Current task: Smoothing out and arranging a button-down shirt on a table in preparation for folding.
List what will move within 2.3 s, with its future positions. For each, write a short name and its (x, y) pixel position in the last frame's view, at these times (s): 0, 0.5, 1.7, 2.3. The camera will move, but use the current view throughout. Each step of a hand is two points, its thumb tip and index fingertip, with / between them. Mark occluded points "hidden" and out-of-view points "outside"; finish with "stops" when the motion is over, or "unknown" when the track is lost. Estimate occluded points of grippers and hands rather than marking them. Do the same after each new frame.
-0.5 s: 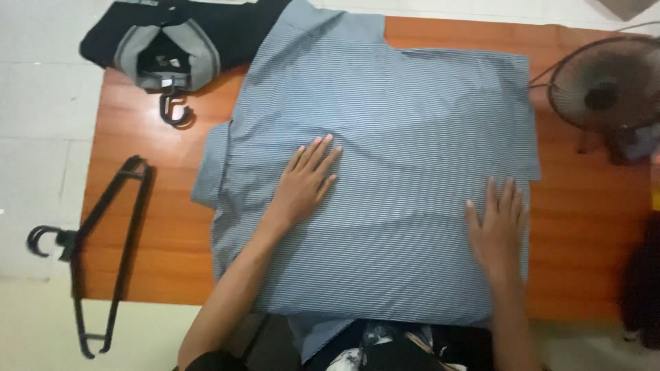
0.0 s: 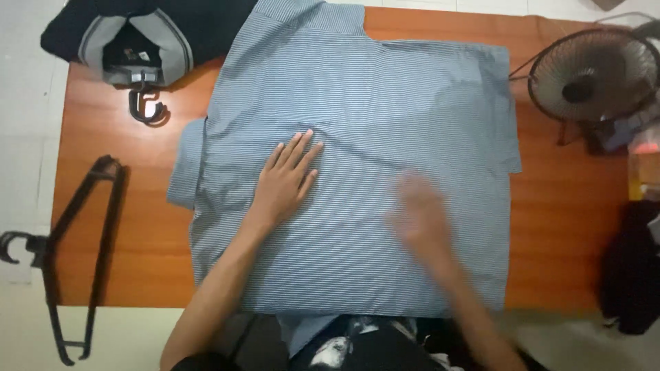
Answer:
left hand: (315, 169)/(322, 141) (318, 171)/(320, 142) (315, 174)/(314, 142) (310, 174)/(307, 140)
right hand: (386, 211)/(391, 177) (295, 256)/(293, 221) (426, 197)/(439, 170) (375, 224)/(375, 192)

